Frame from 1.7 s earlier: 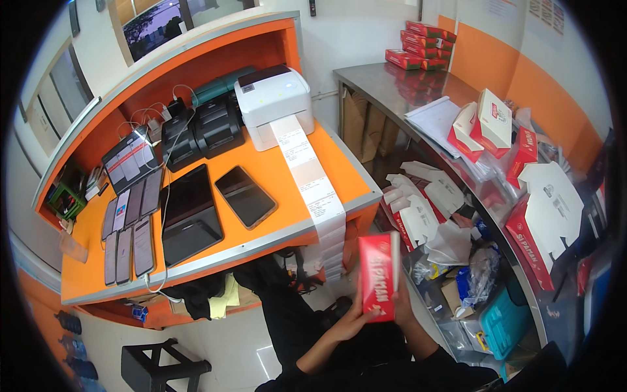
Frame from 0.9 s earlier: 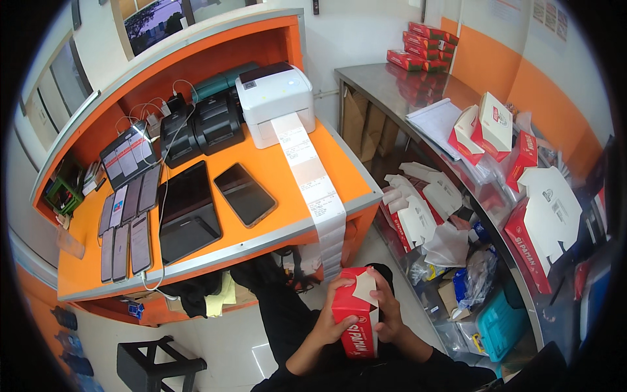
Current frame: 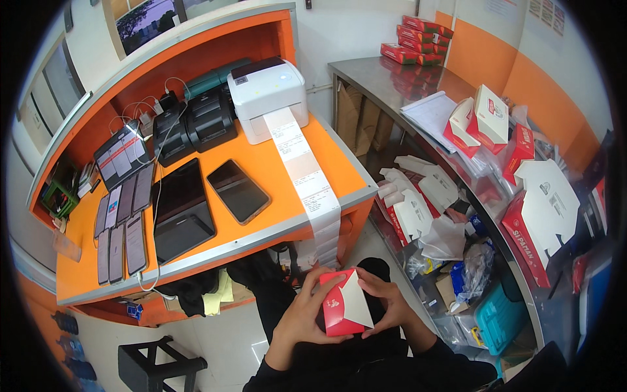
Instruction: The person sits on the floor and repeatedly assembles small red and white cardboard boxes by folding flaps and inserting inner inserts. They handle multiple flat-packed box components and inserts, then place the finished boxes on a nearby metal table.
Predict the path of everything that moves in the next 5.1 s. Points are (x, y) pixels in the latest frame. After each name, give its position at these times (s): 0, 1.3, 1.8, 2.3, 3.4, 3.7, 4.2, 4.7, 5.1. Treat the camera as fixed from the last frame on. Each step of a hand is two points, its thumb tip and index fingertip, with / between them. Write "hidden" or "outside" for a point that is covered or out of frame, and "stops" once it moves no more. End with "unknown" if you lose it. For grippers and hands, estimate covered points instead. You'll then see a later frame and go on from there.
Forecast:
red and white cardboard box: (346, 303) (343, 290) (342, 283) (490, 129) (514, 117) stops
red and white cardboard box: (540, 218) (540, 218) (540, 218) (540, 218) (564, 214) (557, 215) (360, 262) (362, 287) (364, 295)
left hand: (349, 337)/(345, 279) (348, 325)/(338, 259) (314, 277)/(314, 241) (346, 279)/(339, 256) (337, 291)/(342, 274) (361, 297)/(359, 267) (332, 285)/(334, 274) (329, 294)/(332, 286) (350, 309)/(332, 292)
right hand: (363, 339)/(356, 282) (360, 325)/(354, 272) (372, 323)/(365, 268) (497, 182)/(524, 164) (546, 216)/(550, 223) (513, 227)/(515, 228) (462, 251)/(454, 252) (381, 293)/(376, 295) (380, 289)/(379, 297)

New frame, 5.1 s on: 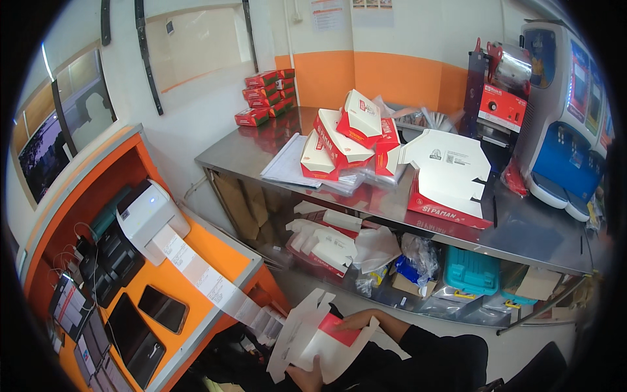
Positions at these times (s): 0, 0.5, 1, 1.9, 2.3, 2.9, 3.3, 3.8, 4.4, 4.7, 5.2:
red and white cardboard box: (323, 339) (298, 339) (300, 349) (296, 348) (315, 342) (308, 338) (338, 331) (329, 344) (326, 338) (325, 340) (331, 334)
left hand: (317, 356)/(294, 352) (333, 339)/(335, 339) (326, 337)/(325, 331) (331, 332)/(331, 326) (353, 334)/(351, 331) (349, 338)/(344, 337) (326, 349)/(332, 349) (328, 355)/(321, 352) (348, 366)/(332, 355) (349, 362)/(335, 348) (361, 357)/(349, 338)
right hand: (332, 327)/(340, 332) (335, 323)/(337, 335) (339, 334)/(333, 325) (329, 334)/(321, 330) (350, 331)/(342, 317) (348, 315)/(348, 308) (358, 305)/(345, 293) (339, 336)/(322, 317) (334, 339)/(330, 331) (336, 347)/(328, 342) (338, 319)/(331, 304)

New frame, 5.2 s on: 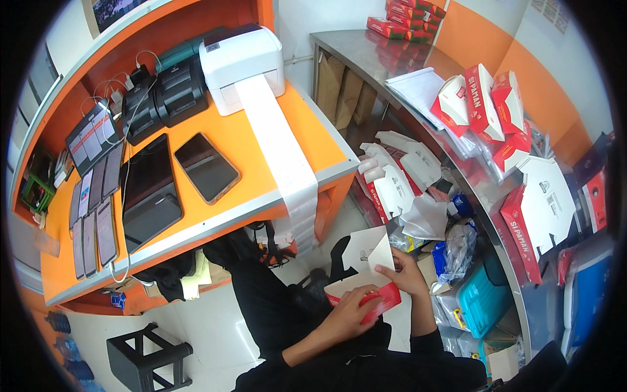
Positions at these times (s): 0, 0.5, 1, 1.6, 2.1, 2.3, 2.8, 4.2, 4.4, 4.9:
red and white cardboard box: (364, 279) (368, 281) (358, 289) (360, 296) (360, 301) (359, 291) (356, 279) (359, 279) (358, 276) (347, 280)
left hand: (376, 320)/(381, 296) (304, 261)/(322, 253) (326, 270)/(337, 263) (338, 273)/(336, 264) (336, 283)/(332, 281) (324, 279)/(320, 276) (320, 279)/(319, 272) (335, 276)/(331, 270) (337, 272)/(331, 261) (333, 271)/(329, 251)
right hand: (378, 268)/(380, 248) (391, 256)/(383, 262) (374, 266)/(370, 269) (370, 274)/(368, 265) (366, 276)/(364, 274) (380, 281)/(384, 280) (389, 269)/(388, 266) (384, 273)/(382, 264) (384, 270)/(385, 259) (351, 276)/(349, 244)

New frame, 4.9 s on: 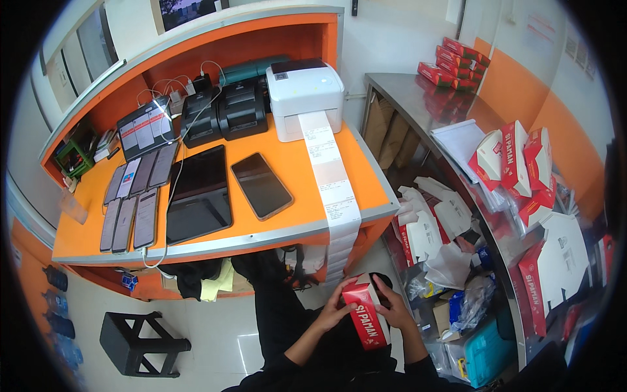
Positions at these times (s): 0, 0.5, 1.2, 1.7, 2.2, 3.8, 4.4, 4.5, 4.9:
red and white cardboard box: (366, 312) (359, 314) (355, 322) (354, 317) (336, 320) (345, 324) hidden hidden hidden
left hand: (356, 301)/(356, 282) (346, 308)/(347, 283) (347, 316)/(349, 290) (347, 312)/(339, 293) (323, 325)/(327, 320) (346, 334)/(335, 314) (262, 225)/(279, 215) (267, 229)/(285, 221) (306, 303)/(313, 301)
right hand: (371, 309)/(375, 279) (372, 303)/(371, 276) (367, 320)/(367, 290) (361, 308)/(373, 279) (349, 338)/(357, 299) (353, 307)/(351, 290) (375, 301)/(366, 298) (384, 300)/(377, 296) (507, 217)/(539, 214)

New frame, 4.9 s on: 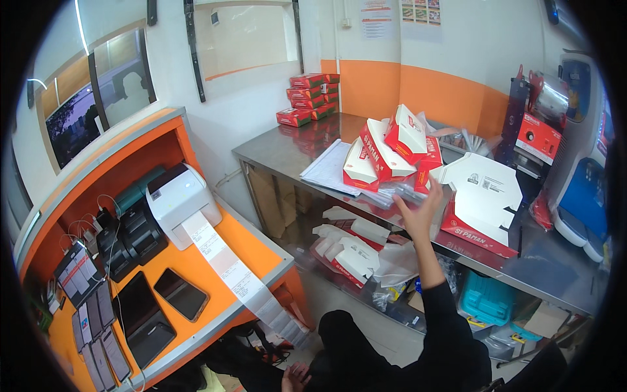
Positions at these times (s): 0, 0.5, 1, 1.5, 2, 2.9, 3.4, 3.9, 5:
red and white cardboard box: (407, 133) (407, 133) (453, 147) (320, 379) hidden hidden hidden hidden hidden
red and white cardboard box: (385, 151) (385, 151) (385, 151) (385, 151) (385, 151) (385, 151) (385, 151) (375, 203) hidden
red and white cardboard box: (428, 164) (428, 164) (428, 164) (428, 164) (428, 164) (429, 159) (440, 166) (443, 138) hidden
left hand: (290, 369)/(296, 364) (281, 365)/(287, 361) (291, 365)/(297, 362) (333, 371)/(325, 365) (333, 371)/(324, 366) (329, 374)/(321, 369) (344, 323)/(335, 316) (378, 220)/(378, 222) (241, 340)/(237, 336)
right hand: (399, 202)/(427, 179) (424, 176)/(441, 151) (447, 166)/(467, 161) (314, 347)/(299, 335) (290, 335)/(285, 330) (438, 175)/(438, 145) (445, 175)/(458, 153) (447, 169)/(472, 147) (270, 345)/(266, 342)

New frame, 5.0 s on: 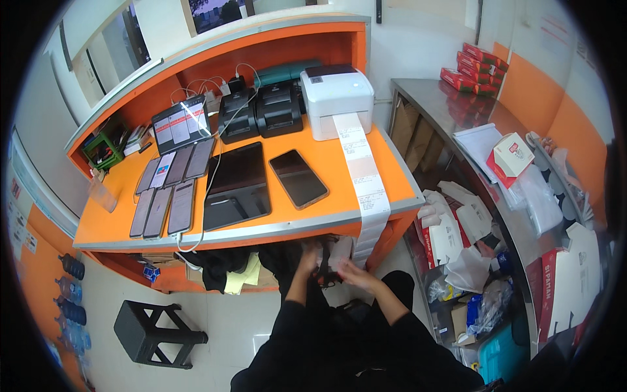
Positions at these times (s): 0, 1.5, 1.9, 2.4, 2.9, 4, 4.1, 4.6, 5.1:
red and white cardboard box: (509, 160) (517, 161) (409, 278) (315, 267) (269, 257) hidden hidden hidden hidden
left hand: (318, 248)/(315, 242) (337, 303)/(331, 292) (345, 290)/(339, 277) (344, 280)/(339, 265) (298, 240)/(291, 232) (311, 270)/(301, 256) (309, 263)/(300, 250) (350, 264)/(345, 251) (362, 313)/(362, 303)
right hand: (344, 268)/(340, 263) (495, 158)/(517, 154) (427, 264)/(416, 256) (351, 247)/(335, 254) (361, 268)/(351, 270) (374, 290)/(367, 293) (369, 290)/(364, 292) (342, 242)/(342, 241) (308, 180)/(327, 169)

